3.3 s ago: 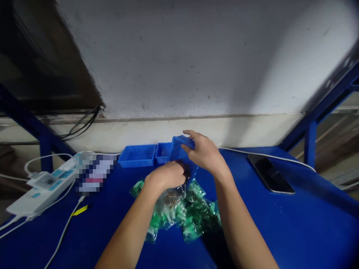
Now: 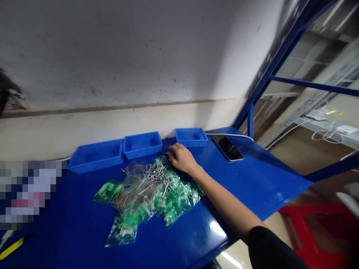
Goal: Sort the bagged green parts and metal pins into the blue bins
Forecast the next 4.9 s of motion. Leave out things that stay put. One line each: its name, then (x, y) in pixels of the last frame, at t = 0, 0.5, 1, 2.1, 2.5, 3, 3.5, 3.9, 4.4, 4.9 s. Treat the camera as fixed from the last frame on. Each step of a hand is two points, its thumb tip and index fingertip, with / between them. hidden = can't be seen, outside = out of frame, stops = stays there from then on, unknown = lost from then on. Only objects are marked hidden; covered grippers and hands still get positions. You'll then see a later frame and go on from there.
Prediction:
blue plastic bin: (191, 137) (191, 137) (191, 137) (182, 138) (185, 139) stops
blue plastic bin: (142, 144) (142, 144) (142, 144) (146, 144) (151, 147) stops
blue plastic bin: (96, 156) (96, 156) (96, 156) (102, 155) (107, 156) stops
pile of bagged green parts and metal pins: (149, 196) (152, 204) (155, 212) (154, 207) stops
thin metal pin: hidden hidden hidden hidden hidden hidden (147, 171) (150, 177) (151, 179) (152, 174)
right hand: (170, 152)/(169, 149) (156, 169)/(154, 160) (158, 166)/(158, 164) (164, 151)/(160, 139) (166, 149)/(164, 139) (163, 171)/(161, 165) (155, 183)/(151, 173) (157, 178)/(156, 177) (157, 180)/(155, 176) (157, 179)/(155, 174)

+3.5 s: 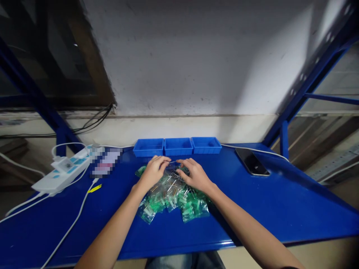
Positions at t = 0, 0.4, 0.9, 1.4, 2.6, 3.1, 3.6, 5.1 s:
left hand: (166, 161)/(170, 160) (172, 164)/(174, 160) (173, 164)/(172, 171) (173, 164)/(172, 170) (173, 164)/(173, 171) (173, 164)/(171, 173) (173, 163)/(174, 167) unknown
right hand: (178, 171)/(176, 164) (180, 167)/(180, 168) (180, 168)/(179, 166) (181, 167)/(179, 164) (181, 167)/(179, 168) (180, 169)/(179, 166) (181, 167)/(180, 167) (184, 164)/(183, 169)

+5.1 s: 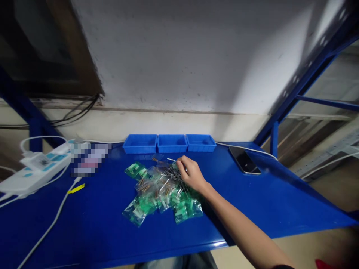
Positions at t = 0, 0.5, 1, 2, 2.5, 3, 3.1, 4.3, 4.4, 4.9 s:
thin metal pin: (172, 160) (172, 160) (167, 165) (164, 169) (177, 159) (221, 134) (231, 129) hidden hidden hidden
right hand: (178, 163)/(176, 167) (178, 163)/(176, 167) (172, 167)/(174, 173) (168, 172)/(167, 172) (185, 163)/(182, 164) unknown

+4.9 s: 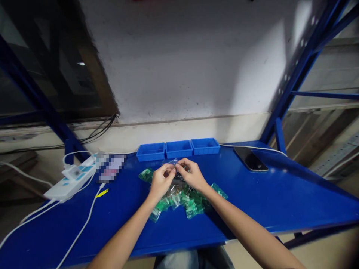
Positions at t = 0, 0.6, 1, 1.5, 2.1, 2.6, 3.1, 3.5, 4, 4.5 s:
left hand: (175, 169)/(175, 169) (171, 167)/(172, 166) (171, 167)/(171, 166) (172, 170)/(170, 170) (168, 164)/(173, 166) (173, 169)/(174, 167) (166, 162)/(173, 166) (172, 168)/(173, 165) stops

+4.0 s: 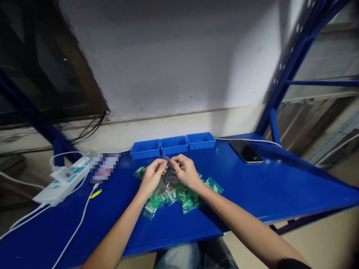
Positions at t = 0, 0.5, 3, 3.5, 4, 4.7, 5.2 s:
small clear bag of pins: (169, 162) (164, 163) (171, 164) (172, 162) (179, 158) (171, 162) (169, 167)
right hand: (173, 161)/(169, 164) (169, 167)/(166, 167) (174, 159)/(171, 160) (175, 158)/(172, 159) (184, 152)/(180, 151) (173, 164)/(170, 159) (176, 165)/(166, 161)

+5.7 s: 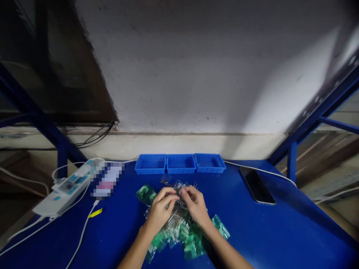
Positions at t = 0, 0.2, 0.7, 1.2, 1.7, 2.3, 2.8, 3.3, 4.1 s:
pile of bagged green parts and metal pins: (179, 226) (179, 226) (179, 226) (179, 226) (179, 226) (176, 215) (175, 200) (178, 196) (172, 188)
small clear bag of pins: (179, 191) (179, 190) (178, 189) (175, 190) (169, 153) (187, 162) (187, 162) (187, 162) hidden
left hand: (174, 198)/(180, 199) (176, 197)/(179, 198) (172, 195)/(180, 190) (173, 190)/(175, 191) (164, 164)/(164, 157) (162, 234)/(161, 207) (165, 216)/(166, 202) (174, 195)/(176, 197) (164, 157)/(166, 156)
right hand: (183, 190)/(180, 195) (183, 192)/(180, 193) (182, 194)/(178, 191) (184, 199)/(175, 191) (186, 197)/(179, 192) (194, 246)/(195, 208) (184, 217)/(190, 196) (187, 215)/(190, 199) (175, 157)/(172, 159)

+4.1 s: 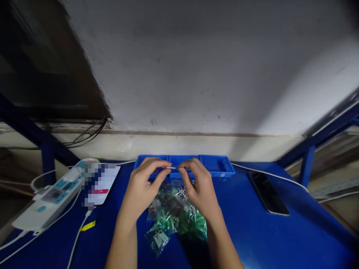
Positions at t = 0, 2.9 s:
thin metal pin: (172, 168) (188, 169)
left hand: (168, 170)/(171, 167) (164, 179)/(165, 167)
right hand: (182, 169)/(178, 172) (201, 168)/(198, 183)

